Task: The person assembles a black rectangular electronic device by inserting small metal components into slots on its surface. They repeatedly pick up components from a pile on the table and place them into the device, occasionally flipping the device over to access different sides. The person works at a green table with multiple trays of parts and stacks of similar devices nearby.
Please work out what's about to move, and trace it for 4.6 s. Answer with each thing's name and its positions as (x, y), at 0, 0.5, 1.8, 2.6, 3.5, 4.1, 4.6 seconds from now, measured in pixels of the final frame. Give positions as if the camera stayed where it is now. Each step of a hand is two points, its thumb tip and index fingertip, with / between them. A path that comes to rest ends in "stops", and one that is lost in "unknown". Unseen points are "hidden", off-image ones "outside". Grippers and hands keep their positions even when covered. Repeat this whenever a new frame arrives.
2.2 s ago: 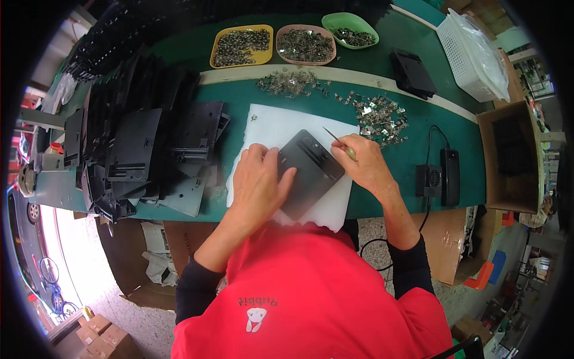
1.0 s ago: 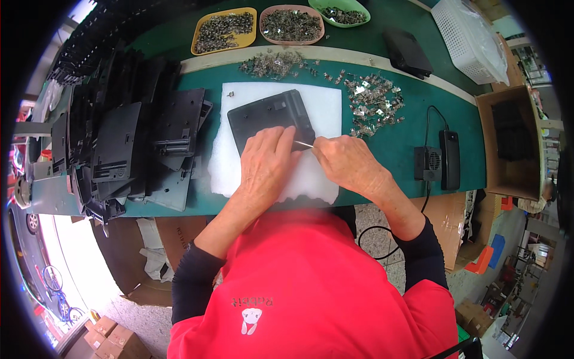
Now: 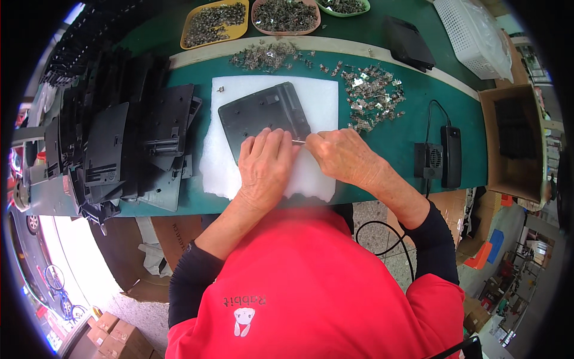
black plastic panel: (263, 120) (262, 122) (258, 124) (258, 123) (286, 87) (329, 93) (418, 42)
small screwdriver: (304, 143) (314, 117) hidden (308, 91) hidden hidden (452, 59)
left hand: (292, 148)/(289, 132) (304, 164)/(298, 132) (304, 157)/(302, 124) (296, 144)/(299, 121) (226, 60)/(239, 60) (289, 73)/(297, 73) (312, 91)/(309, 79)
right hand: (318, 150)/(319, 149) (329, 89)/(314, 87) (263, 48)/(281, 79) (301, 40)/(312, 78) (314, 86)/(314, 96) (355, 106)/(363, 115) (433, 62)/(439, 68)

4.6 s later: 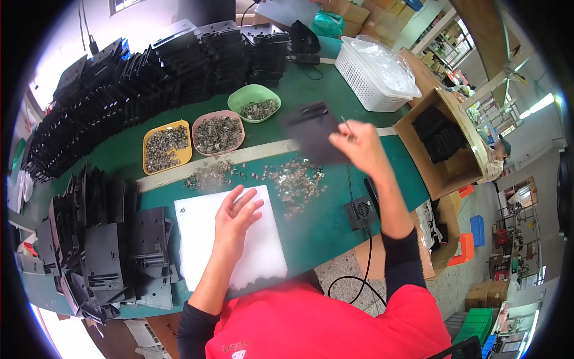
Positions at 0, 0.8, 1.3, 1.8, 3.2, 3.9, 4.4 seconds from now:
black plastic panel: (314, 135) (322, 119) (315, 116) (312, 112) (318, 118) stops
black plastic panel: (104, 256) (104, 256) (104, 256) (104, 256) (243, 235) stops
small screwdriver: (348, 128) (321, 122) (310, 120) (299, 123) (259, 162) hidden hidden
small metal clip: hidden hidden hidden hidden (256, 166) (247, 209) (246, 210)
left hand: (250, 200)/(247, 188) (261, 229)/(262, 222) (251, 235)/(252, 228) (150, 242)/(112, 226) (232, 242)/(219, 221) (235, 233)/(221, 215) (235, 233)/(221, 214)
right hand: (334, 139)/(340, 141) (335, 131)/(336, 130) (315, 117)/(320, 118) (302, 122)/(308, 120) (260, 167)/(263, 164) (251, 205)/(248, 200) (251, 206)/(249, 201)

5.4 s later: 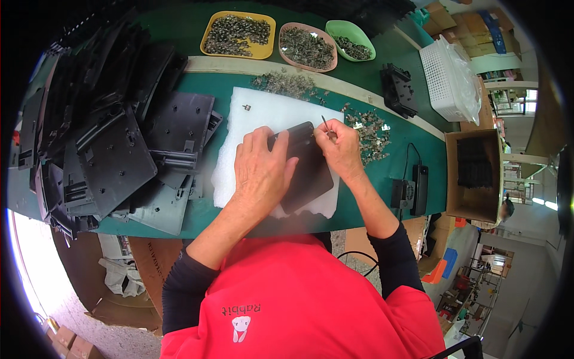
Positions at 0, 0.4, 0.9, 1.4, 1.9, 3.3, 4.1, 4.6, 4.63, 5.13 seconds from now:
small screwdriver: (329, 131) (324, 129) (326, 125) (320, 129) (326, 115) hidden (312, 138) stops
white foam pad: (280, 152) (280, 152) (280, 152) (280, 152) (280, 152) (280, 152) (280, 152) (280, 152) (280, 152) (285, 163)
left hand: (290, 162)/(285, 133) (291, 162)/(285, 133) (291, 163)/(285, 135) (290, 163)/(285, 135) (297, 156)/(296, 126) (299, 158)/(295, 130) (300, 159)/(296, 128) (300, 158)/(296, 128) (301, 158)/(296, 128) (299, 162)/(291, 134)
right hand: (317, 130)/(319, 134) (318, 130)/(322, 130) (321, 132)/(323, 136) (314, 129)/(321, 132) (319, 127)/(322, 121) (313, 155)/(317, 131) (323, 160)/(327, 158) (323, 156)/(323, 151) (324, 156)/(323, 150) (326, 154)/(316, 137)

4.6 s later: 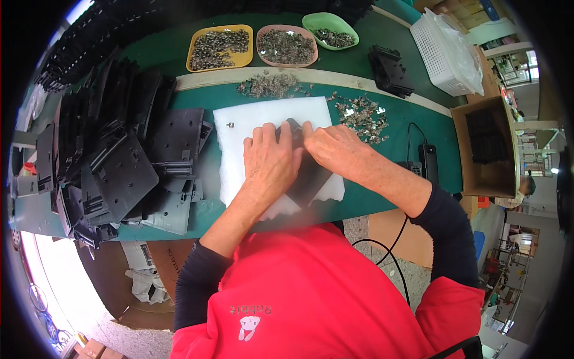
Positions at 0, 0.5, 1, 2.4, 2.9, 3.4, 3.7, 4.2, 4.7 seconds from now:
small screwdriver: (304, 133) (304, 134) (298, 132) (294, 144) stops
left hand: (295, 153)/(286, 125) (294, 157)/(282, 131) (294, 158)/(283, 131) (288, 148)/(275, 137) (287, 149)/(275, 136) (288, 150)/(276, 139) (288, 147)/(276, 143) (290, 148)/(277, 147) (290, 148)/(276, 139)
right hand: (318, 148)/(317, 142) (321, 146)/(309, 130) (312, 152)/(308, 131) (308, 169)/(300, 143) (309, 173)/(299, 146) (302, 165)/(297, 147) (303, 167)/(297, 144) (297, 164)/(299, 150) (307, 162)/(300, 144)

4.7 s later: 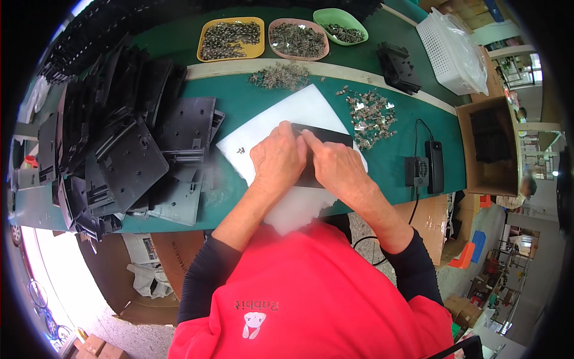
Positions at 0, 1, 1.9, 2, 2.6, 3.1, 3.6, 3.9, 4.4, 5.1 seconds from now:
black plastic panel: (312, 156) (312, 158) (311, 158) (311, 157) (310, 157) (313, 166) (312, 151) (313, 156) (303, 164) (304, 158)
small screwdriver: (303, 134) (304, 134) (304, 134) (305, 134) hidden hidden hidden (326, 131) (321, 76) (342, 115)
left hand: (300, 140)/(286, 131) (300, 139)/(285, 132) (299, 138)/(284, 138) (300, 139)/(285, 135) (301, 140)/(287, 139) (299, 140)/(286, 138) (296, 133)/(280, 126) (297, 135)/(282, 132) (302, 133)/(303, 117) (298, 140)/(293, 128)
right hand: (317, 154)/(310, 136) (319, 158)/(310, 133) (318, 160)/(311, 133) (318, 160)/(311, 134) (317, 159)/(313, 135) (309, 142)/(317, 146) (319, 120)/(314, 118) (334, 138)/(329, 135) (319, 82)/(321, 79) (325, 126)/(326, 122)

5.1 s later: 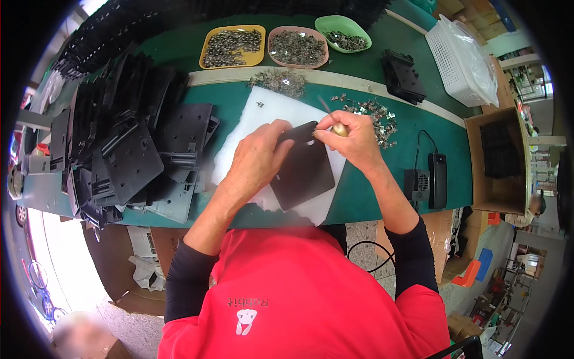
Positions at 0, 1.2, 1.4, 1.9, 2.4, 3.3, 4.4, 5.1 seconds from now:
black plastic panel: (296, 166) (291, 154) (290, 155) (289, 156) (282, 166) (274, 170) stops
small screwdriver: (335, 124) (321, 138) (321, 144) (319, 151) (322, 144) (294, 143) (310, 135) (300, 121)
left hand: (290, 148)/(287, 136) (299, 118)/(296, 112) (299, 118)/(299, 111) (295, 118)/(295, 114) (279, 126)/(282, 117) (280, 136)/(269, 128) (281, 134)/(266, 122) (238, 58)/(234, 57)
right hand: (318, 134)/(319, 130) (324, 140)/(323, 136) (323, 143)/(322, 138) (328, 143)/(322, 140) (333, 152)/(322, 141) (316, 160)/(299, 138) (320, 137)/(317, 134) (297, 120)/(298, 119)

